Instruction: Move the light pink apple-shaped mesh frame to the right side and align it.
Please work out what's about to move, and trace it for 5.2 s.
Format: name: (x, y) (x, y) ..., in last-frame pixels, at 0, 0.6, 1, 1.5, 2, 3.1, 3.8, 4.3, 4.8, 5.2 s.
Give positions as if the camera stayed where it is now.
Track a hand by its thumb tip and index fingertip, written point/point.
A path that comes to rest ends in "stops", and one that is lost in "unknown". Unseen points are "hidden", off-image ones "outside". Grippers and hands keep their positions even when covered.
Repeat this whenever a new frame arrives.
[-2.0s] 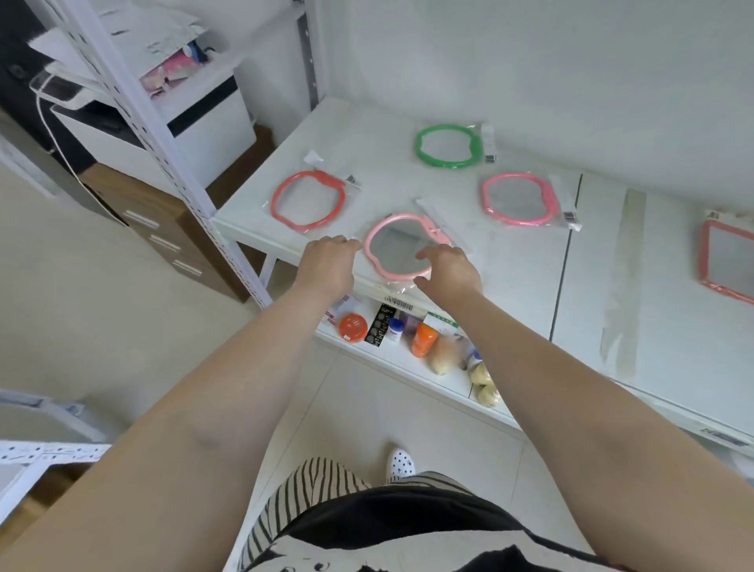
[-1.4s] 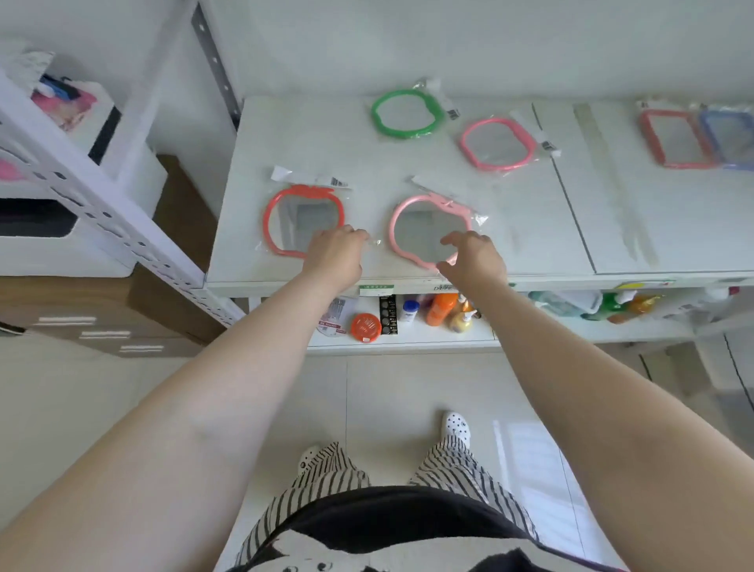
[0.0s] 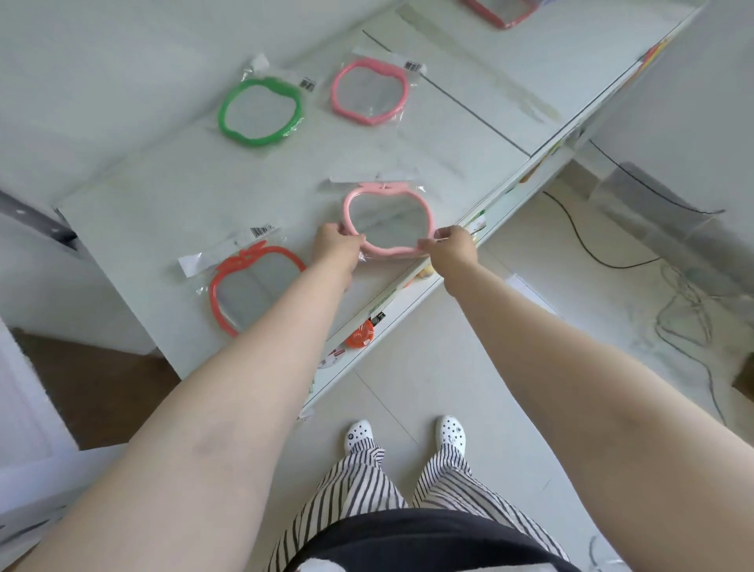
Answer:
light pink apple-shaped frame: (388, 219) (516, 214) (645, 230) (701, 189) (735, 142) (698, 6) outside (613, 7) stops
left hand: (362, 236)/(357, 232) (493, 240)/(492, 223) (636, 259)/(615, 239) (691, 206)/(669, 186) (725, 152)/(704, 138) (715, 13)/(694, 4) outside (641, 4)/(611, 1) (639, 6)/outside (635, 9)/(613, 5)
right hand: (426, 239)/(431, 239) (551, 247)/(555, 250) (703, 267)/(693, 260) outside/(751, 214) outside outside/(746, 12) outside outside outside outside

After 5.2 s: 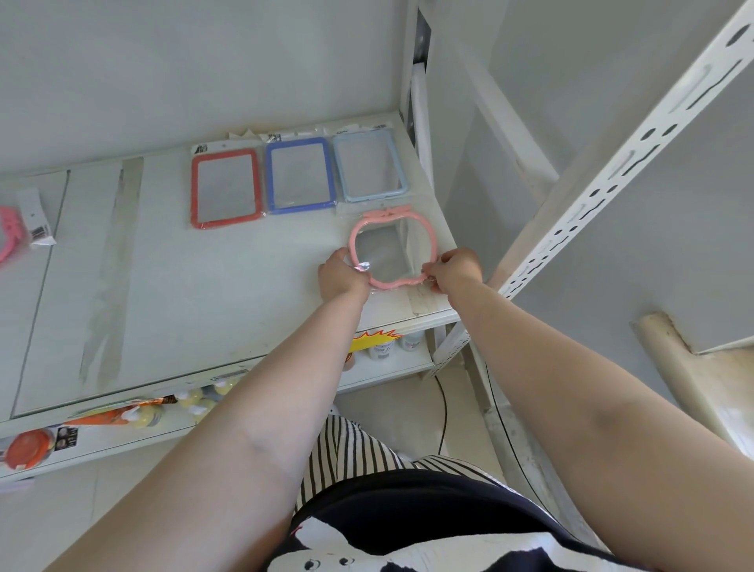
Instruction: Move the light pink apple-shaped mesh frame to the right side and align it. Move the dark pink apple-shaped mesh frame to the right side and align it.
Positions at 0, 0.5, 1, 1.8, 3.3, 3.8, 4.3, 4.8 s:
dark pink apple-shaped frame: (6, 235) (6, 235) (6, 235) (6, 235) (6, 235) (6, 235) (0, 252) outside
left hand: (365, 270)/(350, 251) (350, 268)/(324, 250) (228, 339)/(215, 300) outside outside outside outside outside
right hand: (423, 268)/(431, 268) (426, 267)/(449, 251) (299, 325)/(300, 283) outside outside outside outside outside

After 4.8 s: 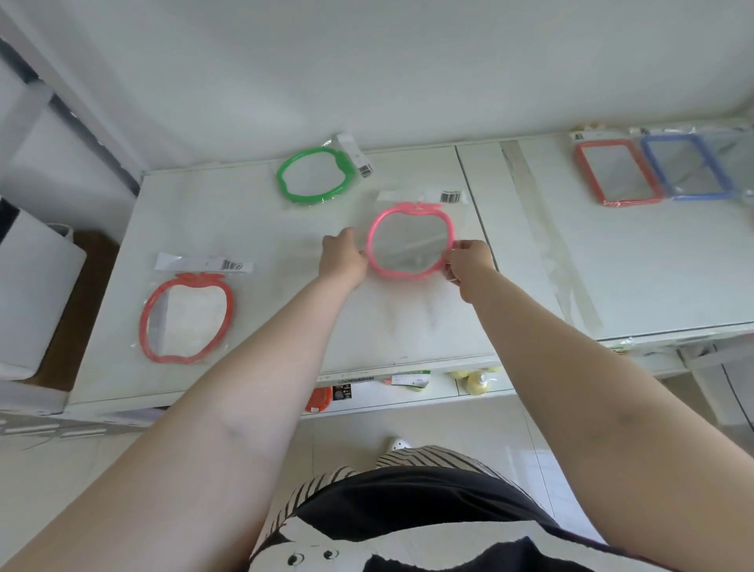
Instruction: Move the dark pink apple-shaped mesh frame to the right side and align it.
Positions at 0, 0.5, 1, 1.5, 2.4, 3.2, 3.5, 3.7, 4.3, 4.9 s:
dark pink apple-shaped frame: (411, 241) (427, 330) (536, 393) outside outside outside outside (741, 244) (732, 248) (732, 246)
left hand: (360, 251)/(351, 232) (383, 357)/(379, 344) (491, 416)/(482, 396) (725, 467)/(702, 440) outside outside (747, 253)/(727, 246) (727, 256)/(710, 249) (727, 256)/(694, 249) outside/(748, 225)
right hand: (447, 263)/(443, 251) (476, 361)/(476, 344) (589, 457)/(604, 419) outside outside outside outside outside outside outside

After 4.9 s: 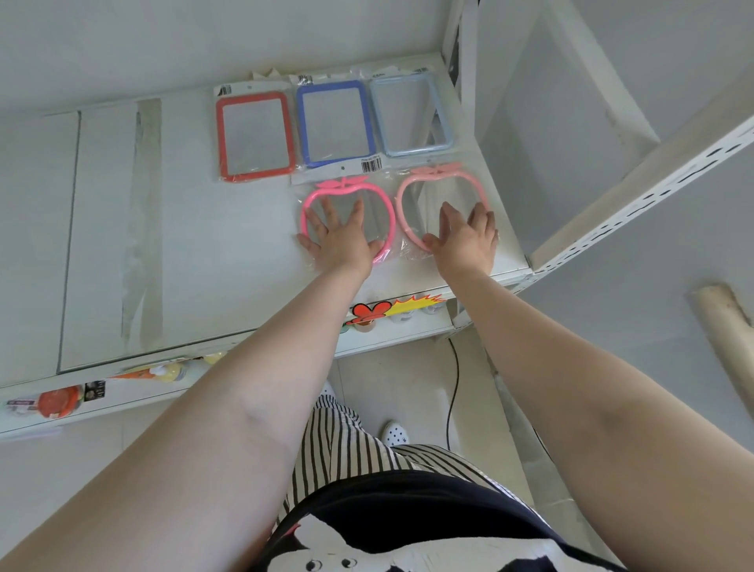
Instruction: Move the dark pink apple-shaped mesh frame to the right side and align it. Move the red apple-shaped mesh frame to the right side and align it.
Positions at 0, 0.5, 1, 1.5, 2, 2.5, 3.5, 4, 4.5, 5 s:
left hand: (379, 238)/(356, 197) (384, 238)/(360, 198) (367, 229)/(361, 204) (233, 299)/(242, 263) outside outside outside outside outside outside
right hand: (431, 235)/(446, 210) (435, 232)/(449, 208) (436, 225)/(445, 202) (300, 281)/(298, 251) (73, 419)/(67, 386) outside outside outside outside outside

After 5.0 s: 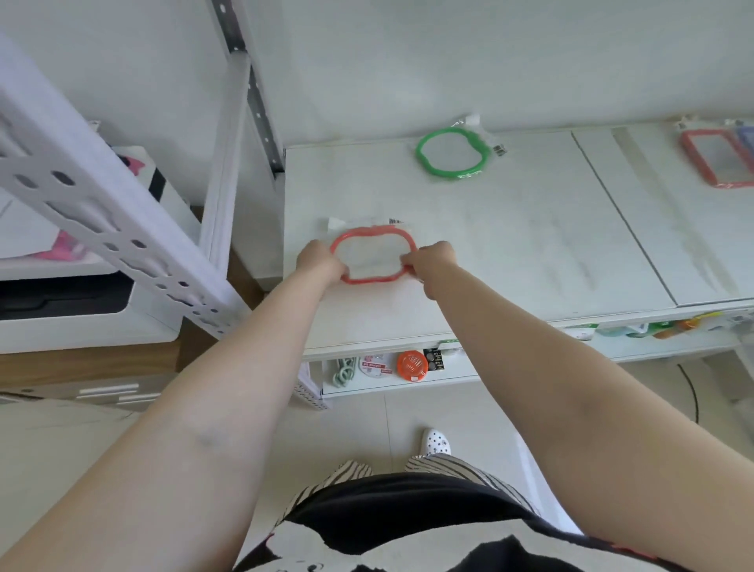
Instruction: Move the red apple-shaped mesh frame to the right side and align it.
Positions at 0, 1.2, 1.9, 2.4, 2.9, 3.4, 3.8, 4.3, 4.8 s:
red apple-shaped frame: (373, 255) (716, 335) outside outside outside outside outside outside outside
left hand: (347, 273)/(329, 262) (683, 345)/(664, 320) outside outside outside outside outside/(753, 219) outside outside
right hand: (402, 262)/(410, 257) outside outside outside outside outside outside outside outside

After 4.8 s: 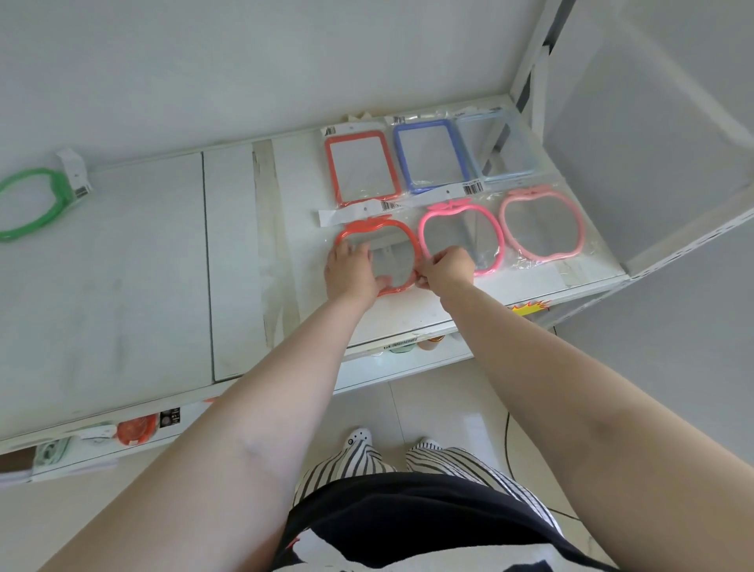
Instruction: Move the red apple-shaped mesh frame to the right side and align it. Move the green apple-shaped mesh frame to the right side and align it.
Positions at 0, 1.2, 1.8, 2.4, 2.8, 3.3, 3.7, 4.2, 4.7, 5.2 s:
left hand: (387, 276)/(367, 252) (388, 261)/(364, 233) (132, 423)/(121, 376) outside outside outside outside outside outside outside
right hand: (423, 264)/(430, 274) (439, 251)/(448, 230) (199, 378)/(191, 341) outside outside outside outside outside outside (33, 220)/(31, 234)

